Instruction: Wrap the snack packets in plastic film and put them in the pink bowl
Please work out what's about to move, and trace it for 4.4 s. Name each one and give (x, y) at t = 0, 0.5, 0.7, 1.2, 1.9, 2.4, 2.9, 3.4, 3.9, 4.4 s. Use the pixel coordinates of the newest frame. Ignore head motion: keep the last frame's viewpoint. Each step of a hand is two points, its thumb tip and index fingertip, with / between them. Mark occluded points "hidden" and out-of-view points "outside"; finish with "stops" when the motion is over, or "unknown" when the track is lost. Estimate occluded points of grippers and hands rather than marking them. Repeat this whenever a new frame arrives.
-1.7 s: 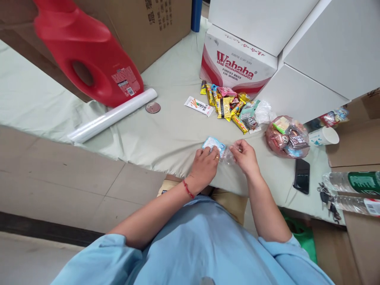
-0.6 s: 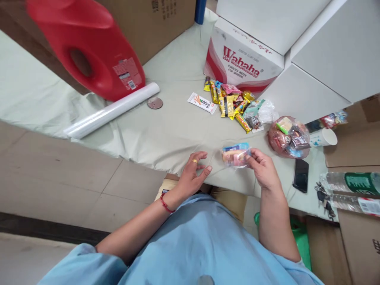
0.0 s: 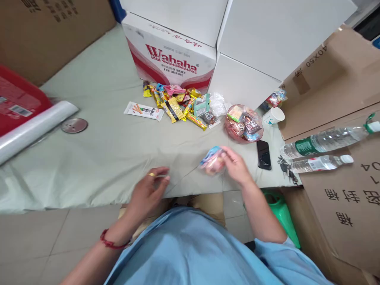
film-wrapped blue and orange snack bundle: (213, 160) (245, 123) (244, 124) (242, 129) stops
clear plastic film sheet: hidden hidden hidden hidden (223, 104) (229, 99) (192, 150) (221, 101) (203, 125) (164, 175)
left hand: (168, 177)/(168, 172) (147, 171)/(149, 168) (146, 172)/(149, 168) (145, 173)/(149, 170) (145, 174)/(150, 172) (143, 175)/(149, 173) (159, 171)/(164, 169) (149, 175)/(154, 175) (147, 172)/(153, 172) (157, 169)/(157, 176)
right hand: (221, 153)/(216, 148) (246, 118)/(242, 114) (249, 119)/(246, 118) (252, 103)/(254, 100) (232, 99)/(233, 101) (234, 96)/(234, 96) (201, 148)/(202, 146) (228, 102)/(230, 96) (205, 122)/(206, 122) (182, 171)/(180, 173)

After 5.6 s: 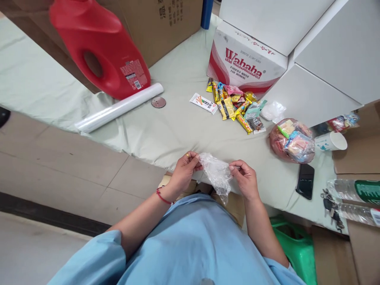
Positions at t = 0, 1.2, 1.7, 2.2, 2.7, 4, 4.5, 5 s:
clear plastic film sheet: (217, 173) (221, 170) (222, 173) (213, 168) (213, 170) (204, 165) (214, 158) (211, 152)
left hand: (202, 155)/(197, 160) (207, 162)/(208, 167) (205, 163)/(208, 166) (185, 144)/(184, 149) (187, 145)/(189, 147) (189, 162)/(198, 152) (188, 164)/(196, 154) (184, 157)/(191, 153)
right hand: (230, 166)/(230, 167) (242, 167)/(239, 167) (242, 160)/(241, 160) (246, 163)/(244, 163) (240, 169)/(240, 160) (214, 176)/(214, 165) (228, 140)/(231, 143) (230, 148)/(231, 140)

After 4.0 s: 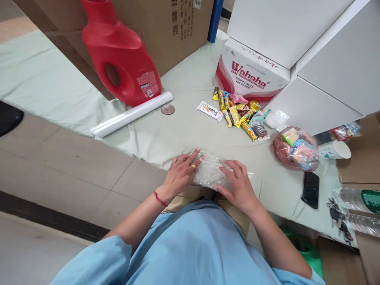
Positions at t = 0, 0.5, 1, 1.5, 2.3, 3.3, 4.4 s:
clear plastic film sheet: (211, 170) (220, 164) (216, 157) (222, 154) (230, 161) (229, 162) (225, 157)
left hand: (196, 167)/(205, 158) (195, 169)/(202, 160) (192, 162)/(197, 158) (193, 160)/(196, 152) (190, 161)/(194, 151) (206, 152)/(210, 149) (205, 144)/(208, 140)
right hand: (221, 182)/(222, 171) (236, 147)/(238, 150) (236, 155)/(236, 146) (224, 179)/(219, 170) (249, 187)/(244, 188) (192, 176)/(190, 165) (190, 190)/(181, 177)

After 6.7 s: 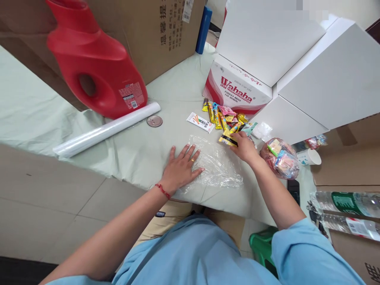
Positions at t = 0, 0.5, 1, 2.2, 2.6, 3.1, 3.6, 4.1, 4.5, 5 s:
pink snack packet: (227, 111) (226, 108) (223, 189) (217, 168) (206, 167) (203, 168) stops
light blue snack packet: hidden hidden hidden (220, 109) (220, 109) (222, 109) (228, 98) (208, 166) stops
left hand: (203, 168)/(202, 151) (203, 168)/(201, 152) (201, 166)/(201, 152) (198, 163)/(201, 149) stops
right hand: (231, 148)/(229, 137) (230, 111)/(231, 110) (228, 185)/(226, 188) (221, 177)/(216, 162) (210, 178)/(208, 163) (224, 112)/(224, 109) (235, 99)/(234, 100) (210, 176)/(211, 178) (207, 178)/(207, 160) (210, 177)/(208, 162)

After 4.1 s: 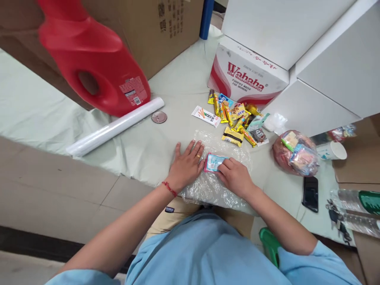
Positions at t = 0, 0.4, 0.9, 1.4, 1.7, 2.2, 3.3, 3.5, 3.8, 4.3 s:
clear plastic film sheet: (213, 176) (213, 176) (213, 176) (213, 176) (213, 176) (216, 175) (220, 164) (217, 159) (219, 161) (219, 165)
light blue snack packet: (215, 163) (215, 165) (216, 165) (216, 167) (216, 167) (218, 168) (222, 167) stops
left hand: (205, 160)/(207, 146) (206, 160)/(207, 146) (206, 160)/(207, 146) (203, 161)/(206, 148) (197, 160)/(200, 147) (178, 197)/(192, 189) (213, 179)/(226, 174) (215, 174)/(225, 168) stops
right hand: (218, 173)/(219, 175) (215, 175)/(214, 157) (217, 174)/(216, 159) (218, 176)/(216, 160) (217, 177)/(215, 160) (235, 211)/(235, 196) (230, 148)/(224, 145) (221, 144)/(220, 134) (220, 144)/(221, 140) (222, 159)/(221, 159)

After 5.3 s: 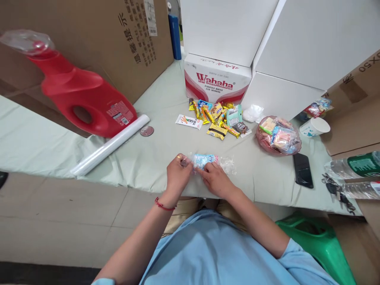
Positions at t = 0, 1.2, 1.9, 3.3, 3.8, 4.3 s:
clear plastic film sheet: (209, 162) (200, 159) (219, 155) (296, 133) hidden hidden
pink snack packet: (216, 161) hidden (219, 154) (296, 132) hidden hidden
left hand: (192, 162)/(190, 163) (208, 181)/(211, 169) (180, 181)/(185, 177) (180, 178)/(185, 172) stops
right hand: (203, 177)/(194, 170) (204, 153)/(204, 154) (222, 160)/(221, 158) (313, 118)/(298, 122) (273, 135)/(278, 123) (284, 117)/(283, 114)

